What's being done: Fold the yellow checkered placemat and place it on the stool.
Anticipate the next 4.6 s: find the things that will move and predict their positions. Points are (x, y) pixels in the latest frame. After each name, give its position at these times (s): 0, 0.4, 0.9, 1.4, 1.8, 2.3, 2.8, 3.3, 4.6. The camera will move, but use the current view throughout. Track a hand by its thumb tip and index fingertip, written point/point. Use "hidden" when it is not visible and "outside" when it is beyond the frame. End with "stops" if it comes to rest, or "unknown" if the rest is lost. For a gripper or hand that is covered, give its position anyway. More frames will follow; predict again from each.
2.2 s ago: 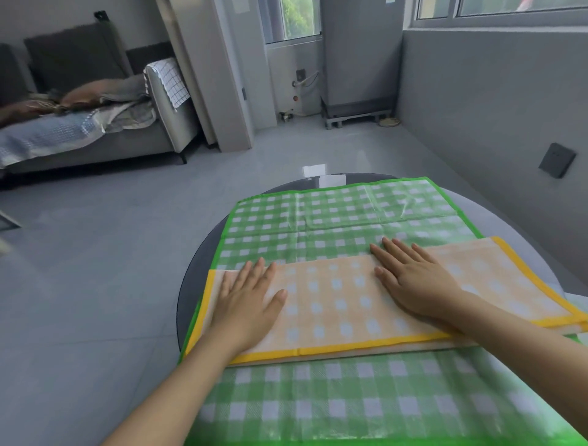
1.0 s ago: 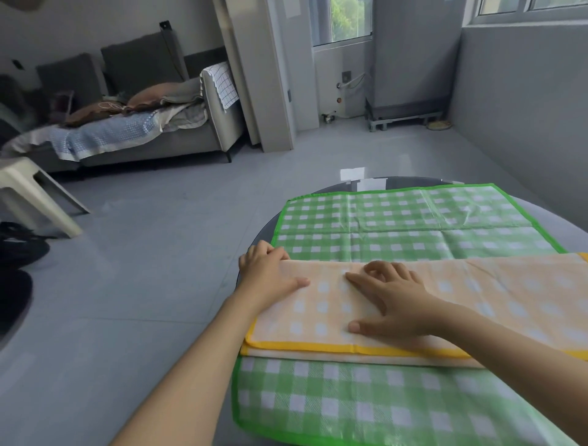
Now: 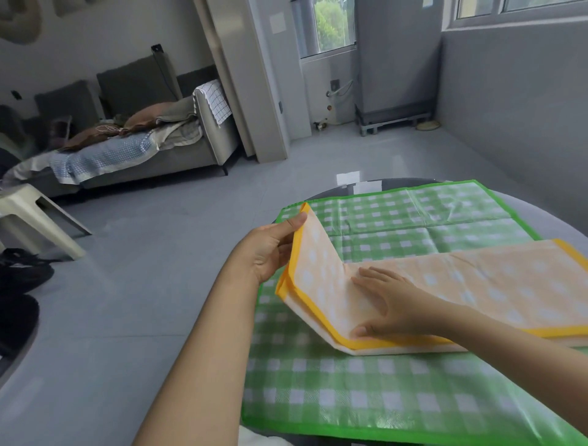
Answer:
yellow checkered placemat: (432, 294) (465, 299) (473, 295) (469, 298) (458, 296) (470, 294) (470, 292) (470, 292) (468, 284)
left hand: (305, 218)/(306, 228) (393, 219)/(379, 227) (442, 258)/(424, 260) (439, 270)/(434, 266) (431, 290)/(418, 273) (449, 297)/(434, 275) (457, 308)/(442, 268) (449, 279)/(438, 279) (415, 242)/(418, 252)
right hand: (348, 333)/(349, 274) (433, 265)/(419, 274) (450, 311)/(457, 286) (454, 319)/(455, 296) (510, 306)/(485, 289) (523, 283)/(496, 273) (514, 322)/(479, 273) (505, 296)/(507, 281) (528, 256)/(529, 253)

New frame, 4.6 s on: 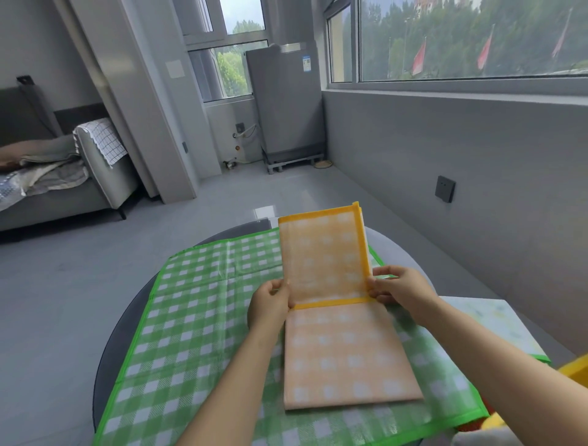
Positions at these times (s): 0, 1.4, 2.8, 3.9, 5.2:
yellow checkered placemat: (334, 308) (340, 353) (522, 261) (475, 327) (486, 328)
left hand: (285, 278)/(289, 286) (317, 331)/(303, 298) (468, 245)/(449, 225) (439, 317)/(426, 302) (466, 312)/(426, 297)
right hand: (367, 278)/(369, 274) (355, 327)/(368, 292) (575, 251)/outside (509, 327)/(519, 308) (520, 322)/(525, 304)

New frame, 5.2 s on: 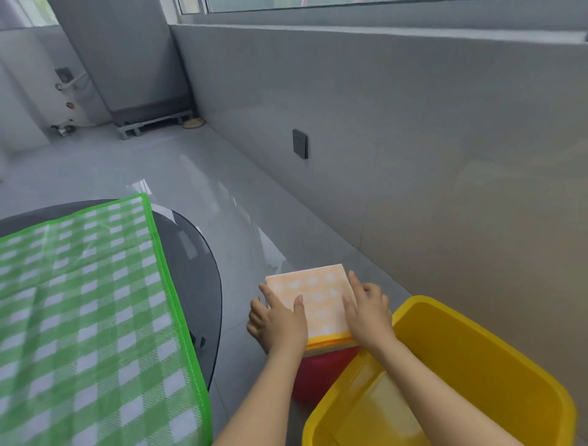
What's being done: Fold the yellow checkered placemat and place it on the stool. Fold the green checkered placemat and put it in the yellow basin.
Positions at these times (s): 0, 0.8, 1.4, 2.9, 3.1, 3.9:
yellow checkered placemat: (315, 305) (321, 293) stops
green checkered placemat: (78, 317) (78, 317) (104, 338) (89, 304) (105, 326) (142, 325)
left hand: (295, 292)/(256, 283) outside outside unknown
right hand: (346, 290)/(352, 267) outside outside outside outside outside

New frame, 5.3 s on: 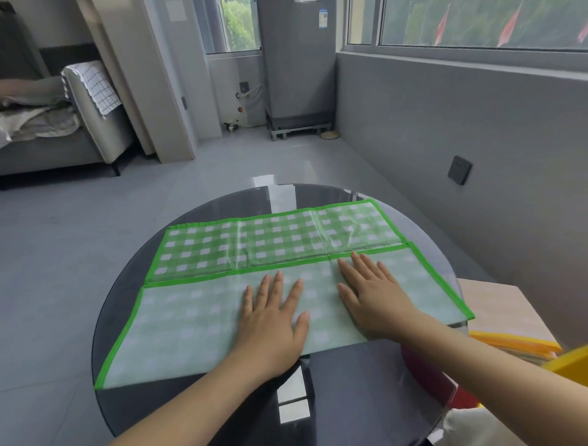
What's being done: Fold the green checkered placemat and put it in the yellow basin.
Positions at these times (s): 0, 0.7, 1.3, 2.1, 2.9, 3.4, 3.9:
green checkered placemat: (283, 280) (285, 281) (299, 318) (302, 313) (298, 313) (299, 355) (295, 360)
left hand: (304, 307)/(298, 271) (193, 327)/(197, 285) (208, 349)/(204, 325) (253, 232)/(250, 225) (234, 220)/(231, 228) (241, 347)/(234, 352) (243, 402)/(238, 401)
right hand: (338, 278)/(339, 250) (306, 288)/(303, 260) (313, 345)/(314, 295) (321, 225)/(323, 218) (330, 211)/(337, 207) (357, 327)/(365, 325) (361, 381)/(368, 374)

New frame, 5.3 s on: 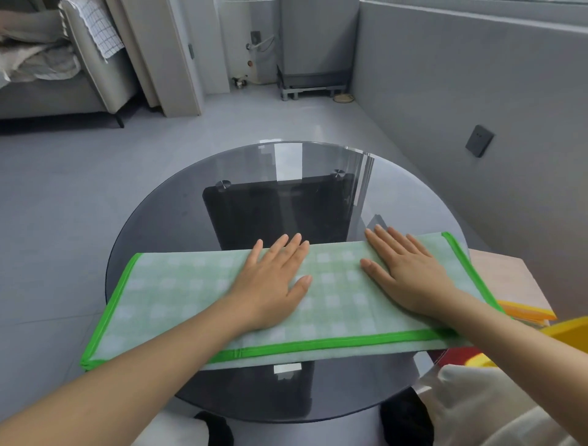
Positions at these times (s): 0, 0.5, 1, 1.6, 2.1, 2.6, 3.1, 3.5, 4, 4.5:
green checkered placemat: (308, 302) (310, 298) (302, 298) (309, 299) (301, 296) (307, 289) (357, 294) (365, 293) (356, 285) (362, 268)
left hand: (307, 273)/(306, 236) (307, 268)/(307, 234) (202, 271)/(208, 237) (198, 275)/(190, 249) (152, 272)/(146, 270) (169, 196)/(171, 212) (311, 193)/(294, 203) (344, 237)/(325, 241) (318, 252)/(318, 242) (331, 269)/(322, 248)
right hand: (362, 258)/(364, 224) (351, 249)/(353, 217) (301, 276)/(295, 237) (241, 296)/(234, 255) (224, 327)/(227, 257) (232, 339)/(237, 262) (337, 226)/(319, 257) (347, 299)/(352, 258) (370, 280)/(365, 247) (381, 244)/(370, 226)

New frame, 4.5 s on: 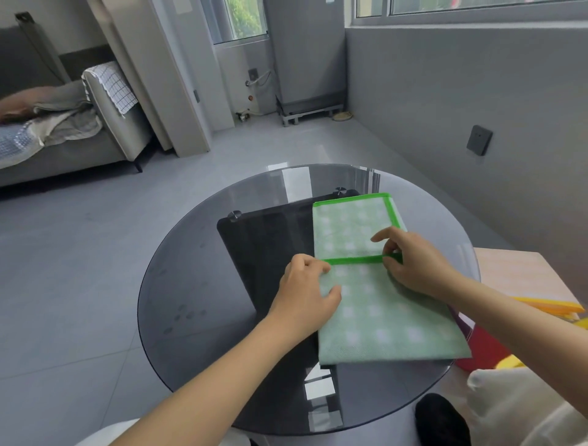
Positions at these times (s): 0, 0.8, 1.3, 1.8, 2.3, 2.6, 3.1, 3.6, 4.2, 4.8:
green checkered placemat: (369, 279) (369, 278) (368, 278) (369, 275) (369, 263) (382, 282) (384, 303) (376, 304) (382, 294) (554, 211)
left hand: (339, 283)/(329, 264) (347, 279)/(338, 253) (331, 245)/(319, 245) (330, 244)/(317, 253) (320, 226)/(322, 236) (307, 231)/(330, 249) (352, 267)/(344, 254) (354, 278)/(325, 250) (340, 271)/(327, 255) (494, 193)/(480, 168)
right hand: (386, 254)/(373, 238) (390, 275)/(393, 244) (394, 247)/(407, 238) (402, 248)/(404, 252) (420, 219)/(409, 232) (428, 221)/(417, 243) (391, 264)/(394, 252) (394, 276)/(404, 245) (419, 269)/(433, 244) outside

